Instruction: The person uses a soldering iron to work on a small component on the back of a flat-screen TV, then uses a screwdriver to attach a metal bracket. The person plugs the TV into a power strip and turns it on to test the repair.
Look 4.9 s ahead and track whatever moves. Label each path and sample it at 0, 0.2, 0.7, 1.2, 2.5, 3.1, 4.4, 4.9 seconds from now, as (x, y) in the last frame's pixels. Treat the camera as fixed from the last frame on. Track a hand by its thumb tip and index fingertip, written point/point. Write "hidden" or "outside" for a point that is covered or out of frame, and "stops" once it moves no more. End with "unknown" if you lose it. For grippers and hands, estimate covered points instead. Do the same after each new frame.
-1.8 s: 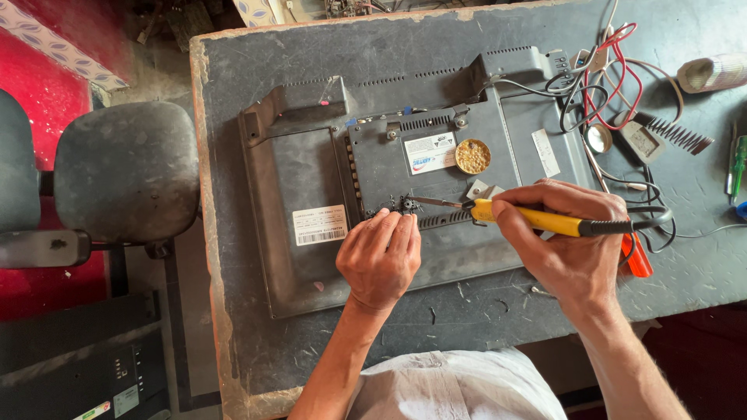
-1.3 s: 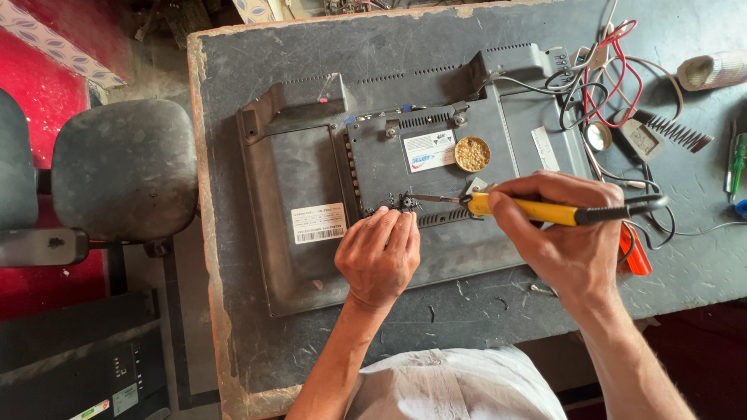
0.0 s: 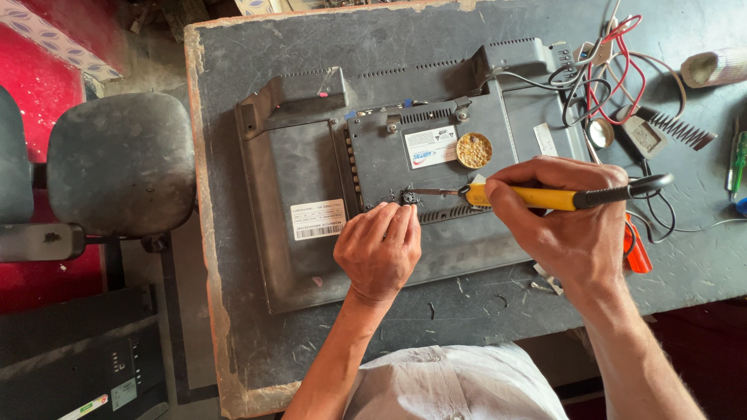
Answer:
yellow soldering iron: (525, 197) (525, 197) (524, 197) (525, 195) (525, 188) (522, 187) stops
right hand: (498, 183)/(495, 176) (496, 183)/(496, 177) (497, 181)/(495, 176) (496, 182)/(493, 174) (492, 174)/(492, 165) (490, 173)/(487, 166) stops

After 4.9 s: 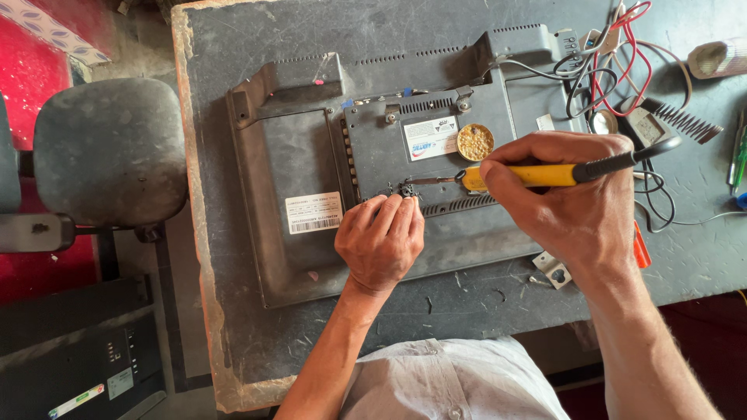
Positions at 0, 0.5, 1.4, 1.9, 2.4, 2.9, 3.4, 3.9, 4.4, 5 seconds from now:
yellow soldering iron: (526, 176) (513, 168) (505, 160) (506, 157) (521, 154) (518, 151) (512, 147) (502, 151) (500, 149) (516, 146)
left hand: (414, 200)/(410, 201) (414, 200)/(410, 198) (414, 200)/(408, 198) (413, 201)/(408, 198) (413, 201)/(407, 198) (412, 200)/(407, 198) (409, 200)/(407, 197) (407, 203)/(405, 197) (407, 206)/(406, 198) (396, 209)/(401, 200)
right hand: (491, 162)/(491, 156) (477, 163)/(480, 157) (472, 158)/(472, 152) (475, 157)/(478, 153) (484, 150)/(487, 141) (481, 148)/(484, 140) (476, 149)/(480, 138) (470, 154)/(468, 142) (467, 151)/(465, 142) (479, 144)/(480, 133)

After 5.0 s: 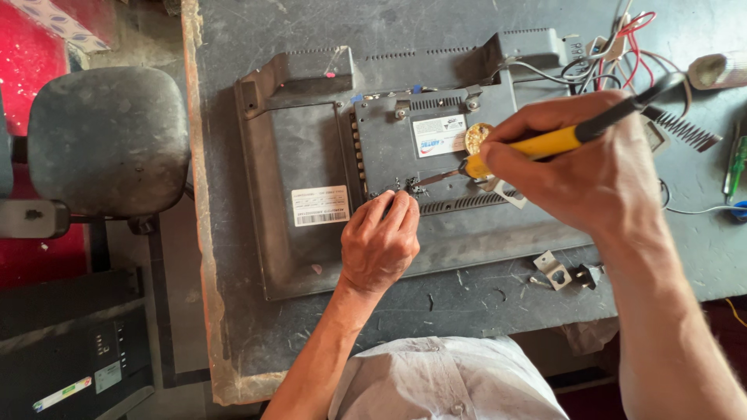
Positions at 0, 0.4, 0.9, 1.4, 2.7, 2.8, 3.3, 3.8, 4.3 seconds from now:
yellow soldering iron: (529, 149) (523, 150) (519, 150) (500, 152) (484, 151) (487, 152) (520, 151) (509, 158) (501, 160)
right hand: (493, 146)/(494, 136) (487, 153)/(486, 143) (482, 148)/(484, 140) (467, 154)/(464, 147) (450, 153)/(456, 148) (454, 156)/(459, 152) (480, 149)/(480, 143) (473, 160)/(473, 148) (464, 158)/(466, 152)

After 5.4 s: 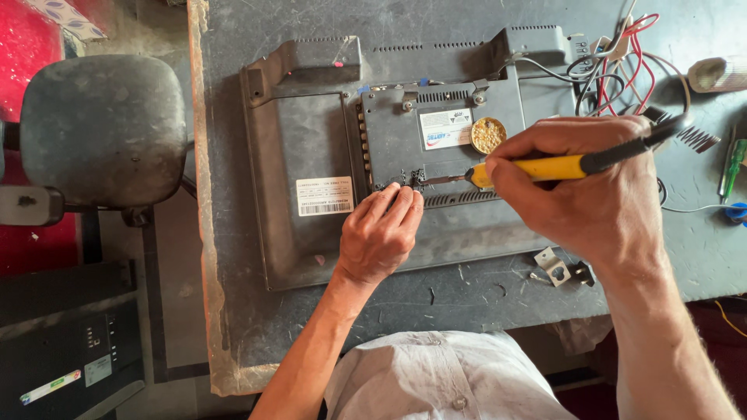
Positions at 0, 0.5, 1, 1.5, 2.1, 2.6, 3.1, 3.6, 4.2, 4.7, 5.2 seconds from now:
yellow soldering iron: (535, 169) (545, 199) (531, 277) (527, 278) (525, 275) (509, 278) (508, 276) (501, 275) (509, 273) (508, 272) (502, 268)
left hand: (412, 207)/(415, 193) (413, 206)/(415, 194) (415, 208)/(416, 196) (417, 209)/(417, 197) (417, 208)/(416, 196) (416, 207)/(418, 195) (415, 192)/(412, 160) (423, 193)/(414, 173) (420, 200)/(416, 178) stops
right hand: (496, 162)/(498, 158) (507, 174)/(506, 180) (505, 258)/(504, 241) (499, 255)/(498, 238) (497, 252)/(495, 235) (481, 251)/(482, 238) (481, 250)/(483, 237) (476, 251)/(477, 235) (485, 245)/(486, 236) (483, 245)/(483, 234) (475, 241)/(478, 232)

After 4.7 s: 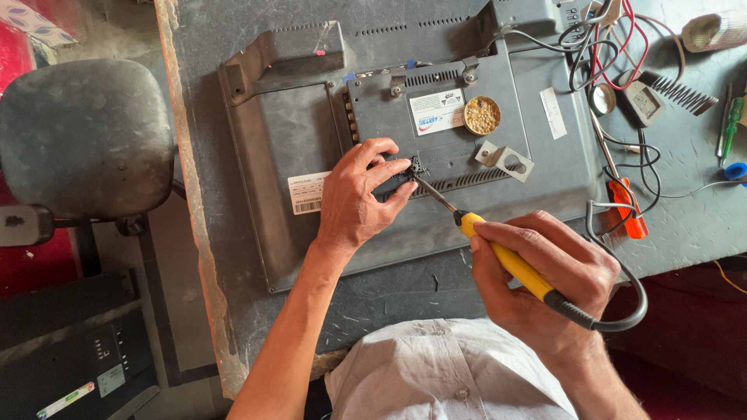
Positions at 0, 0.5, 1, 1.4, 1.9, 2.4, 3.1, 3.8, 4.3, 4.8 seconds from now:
yellow soldering iron: (510, 260) (504, 256) (507, 246) (506, 245) (556, 237) (539, 230) (548, 226) (539, 224) (525, 215) (508, 209)
left hand: (416, 188)/(408, 166) (414, 188)/(408, 167) (411, 191)/(408, 166) (411, 193)/(407, 164) (416, 188)/(406, 161) (403, 195)/(409, 158) (414, 187)/(406, 148) (413, 191)/(406, 137) stops
right hand: (482, 233)/(482, 222) (474, 230)/(476, 220) (475, 224)/(477, 213) (474, 224)/(476, 213) (522, 208)/(524, 199) (506, 207)/(504, 197) (515, 195)/(514, 187) (506, 202)/(503, 192) (489, 201)/(488, 191) (477, 203)/(475, 191)

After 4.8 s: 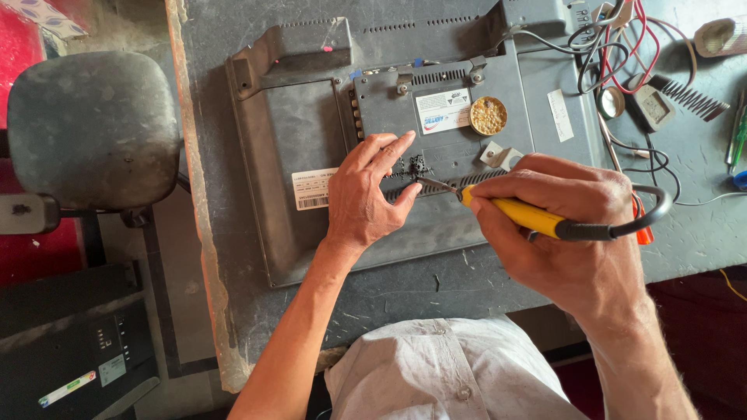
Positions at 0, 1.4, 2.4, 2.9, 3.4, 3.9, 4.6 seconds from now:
yellow soldering iron: (516, 211) (521, 218) (538, 219) (539, 220) (539, 220) (532, 219) (553, 199)
left hand: (419, 191)/(412, 135) (411, 193)/(414, 130) (411, 196)/(413, 127) (411, 195)/(411, 127) (412, 199)/(398, 111) (413, 196)/(394, 113) (413, 196)/(406, 136)
right hand: (484, 204)/(483, 192) (489, 205)/(486, 195) (505, 201)/(501, 194) (505, 202)/(501, 195) (510, 200)/(507, 193) (504, 199)/(500, 193) (522, 178)/(519, 168)

